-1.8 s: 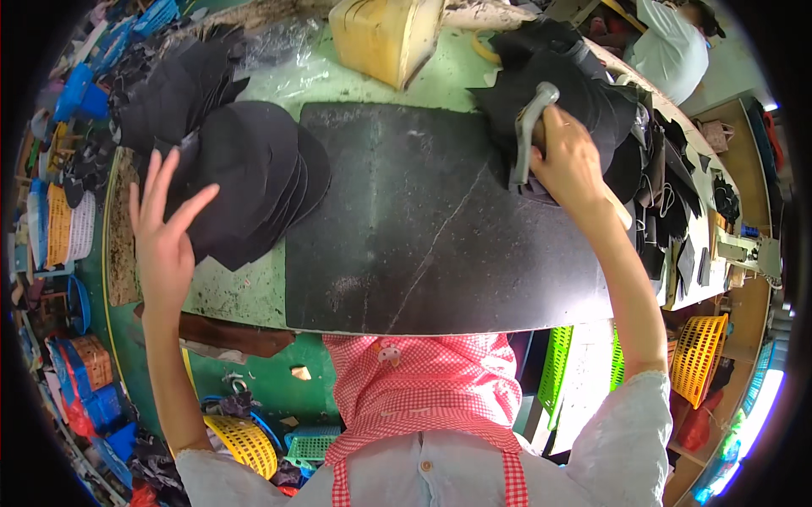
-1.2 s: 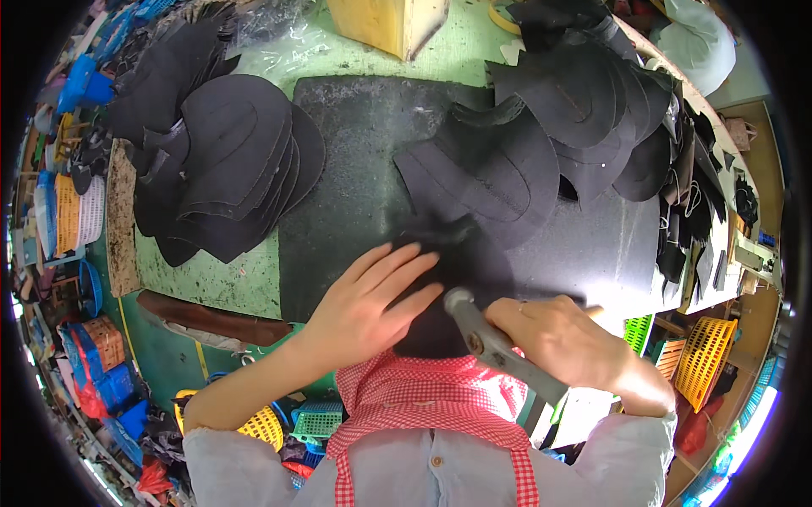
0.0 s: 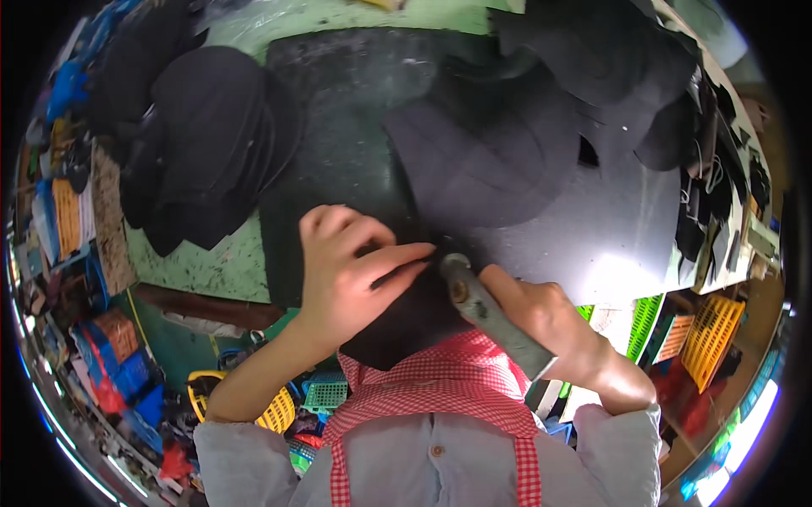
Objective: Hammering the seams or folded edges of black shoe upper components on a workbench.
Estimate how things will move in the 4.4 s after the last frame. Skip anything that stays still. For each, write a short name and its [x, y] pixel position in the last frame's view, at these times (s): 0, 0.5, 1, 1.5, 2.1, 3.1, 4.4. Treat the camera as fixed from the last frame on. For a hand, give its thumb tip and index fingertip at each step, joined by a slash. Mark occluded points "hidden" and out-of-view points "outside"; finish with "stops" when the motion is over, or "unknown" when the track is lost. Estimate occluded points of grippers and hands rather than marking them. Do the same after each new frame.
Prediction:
metal hammer with wooden handle: [492, 314] [506, 256] [479, 283] [473, 323] [447, 321] [462, 222] [515, 282]
black shoe upper: [409, 298] [422, 292] [394, 286] [369, 277] [349, 288] [314, 272] [193, 165]
black shoe upper: [488, 146] [488, 146] [488, 146] [488, 146] [488, 146] [488, 146] [419, 281]
left hand: [410, 265]/[421, 246] [406, 266]/[425, 254] [375, 274]/[382, 263] [358, 278]/[378, 259] [349, 283]/[361, 273] [255, 312]/[276, 292] [420, 252]/[438, 206]
right hand: [479, 310]/[483, 291] [482, 268]/[491, 245] [460, 304]/[463, 276] [452, 327]/[455, 298] [427, 336]/[430, 303] [429, 233]/[434, 223] [494, 291]/[497, 260]

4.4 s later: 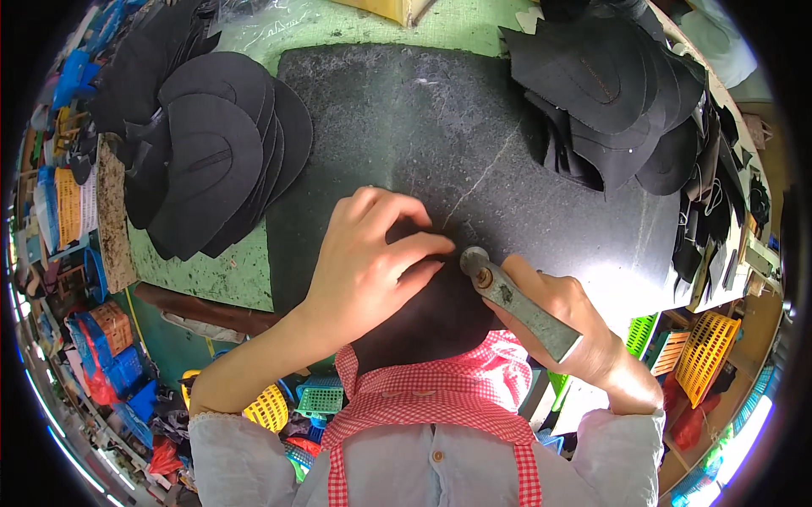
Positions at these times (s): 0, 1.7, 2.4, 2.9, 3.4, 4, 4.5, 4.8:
metal hammer with wooden handle: [518, 303] [459, 286] [519, 175] [481, 277] [502, 309] [525, 306] [548, 297] [525, 286]
black shoe upper: [425, 298] [388, 291] [263, 225] [207, 134] stops
black shoe upper with red stitching: [584, 74] [584, 74] [584, 74] [509, 193] [429, 303] [435, 302] stops
left hand: [427, 270]/[448, 228] [359, 255]/[374, 241] [232, 289]/[250, 262] [377, 239]/[426, 223] [404, 315]/[429, 261] [431, 263]/[452, 239] [424, 267]/[457, 251] [423, 263]/[447, 246]
right hand: [497, 311]/[502, 281] [435, 290]/[440, 270] [494, 177]/[503, 153] [487, 285]/[496, 276] [494, 313]/[496, 287] [498, 311]/[506, 290] [511, 291]/[528, 268] [513, 276]/[522, 253]

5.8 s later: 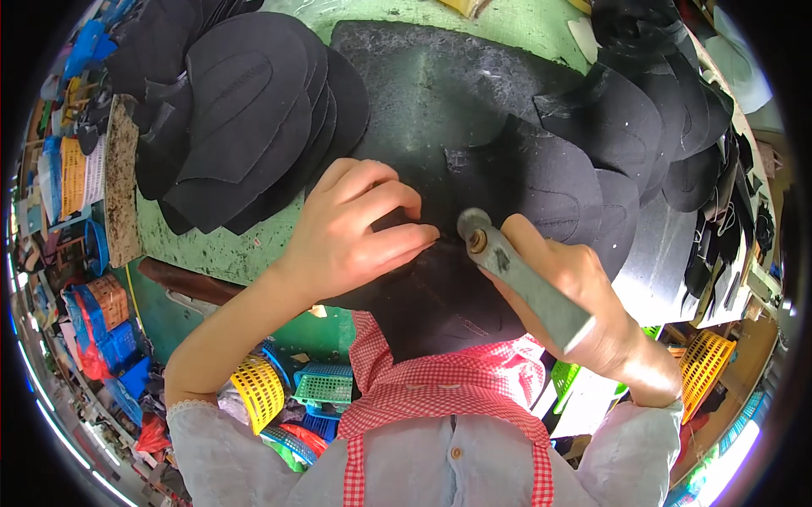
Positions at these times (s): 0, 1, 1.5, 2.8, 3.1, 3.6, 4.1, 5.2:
metal hammer with wooden handle: [520, 279] [602, 202] [525, 313] [491, 294] [464, 305] [438, 290] [621, 176] [547, 305]
black shoe upper with red stitching: [434, 289] [243, 100] [243, 100] [243, 100] [243, 100] [243, 100] hidden hidden
black shoe upper: [527, 184] [475, 238] [430, 300] [401, 293] [383, 287] [371, 290] [240, 106] [240, 106]
black shoe upper: [615, 218] [615, 218] [615, 218] [615, 218] [615, 218] [615, 218] [580, 229] [437, 301]
left hand: [409, 241]/[426, 231] [442, 201]/[444, 112] [452, 273]/[457, 239] [377, 272]/[387, 262] [364, 271]/[376, 257] [354, 340]/[394, 328] [185, 226]/[226, 175] [445, 261]/[459, 251]
right hand: [502, 286]/[502, 249] [551, 206]/[578, 180] [513, 315]/[520, 294] [473, 304]/[474, 274] [450, 316]/[447, 283] [420, 295]/[419, 278] [595, 186]/[611, 150] [511, 304]/[526, 284]

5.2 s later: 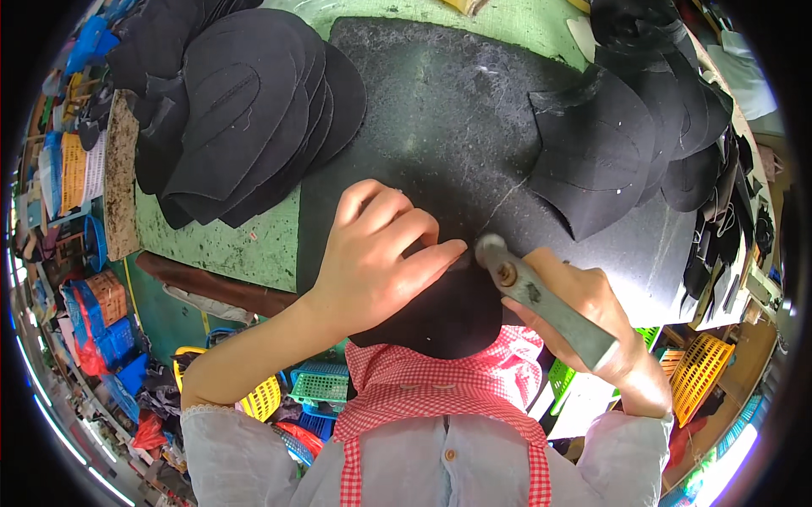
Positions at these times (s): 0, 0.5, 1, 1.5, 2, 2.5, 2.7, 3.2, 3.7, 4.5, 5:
metal hammer with wooden handle: [542, 302] [518, 283] [474, 287] [445, 277] [633, 168] [553, 325] [543, 307] [550, 302] [511, 311] [458, 303] [485, 221]
black shoe upper: [431, 298] [428, 299] [407, 298] [392, 294] [248, 156] [237, 95] stops
black shoe upper: [591, 152] [591, 152] [591, 152] [591, 152] [589, 162] [467, 298] [450, 299] [446, 293] [425, 291] [382, 286] [379, 313]
left hand: [439, 258]/[453, 248] [415, 264]/[421, 256] [371, 260]/[379, 251] [344, 317]/[378, 307] [177, 222]/[210, 187] [416, 286]/[448, 273] [436, 284]/[460, 257] [451, 266]/[472, 256] [420, 267]/[433, 259] [369, 277]/[384, 269] [341, 319]/[364, 311]
right hand: [505, 301]/[520, 280] [486, 283]/[496, 262] [443, 291]/[457, 274] [420, 283]/[425, 264] [575, 168]/[578, 157] [517, 334]/[536, 319] [517, 310]/[529, 295] [521, 293]/[535, 275] [499, 308]/[505, 278] [449, 306]/[448, 276] [464, 229]/[473, 214]

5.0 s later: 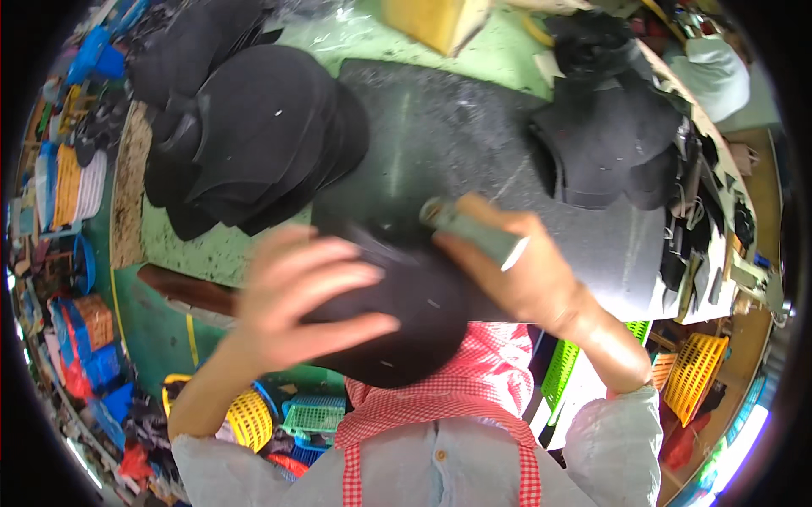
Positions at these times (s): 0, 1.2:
metal hammer with wooden handle: [475, 232] [515, 307]
black shoe upper: [387, 311] [262, 121]
black shoe upper: [594, 133] [439, 292]
left hand: [350, 322]/[374, 308] [427, 291]/[443, 264]
right hand: [456, 240]/[463, 226] [512, 313]/[514, 293]

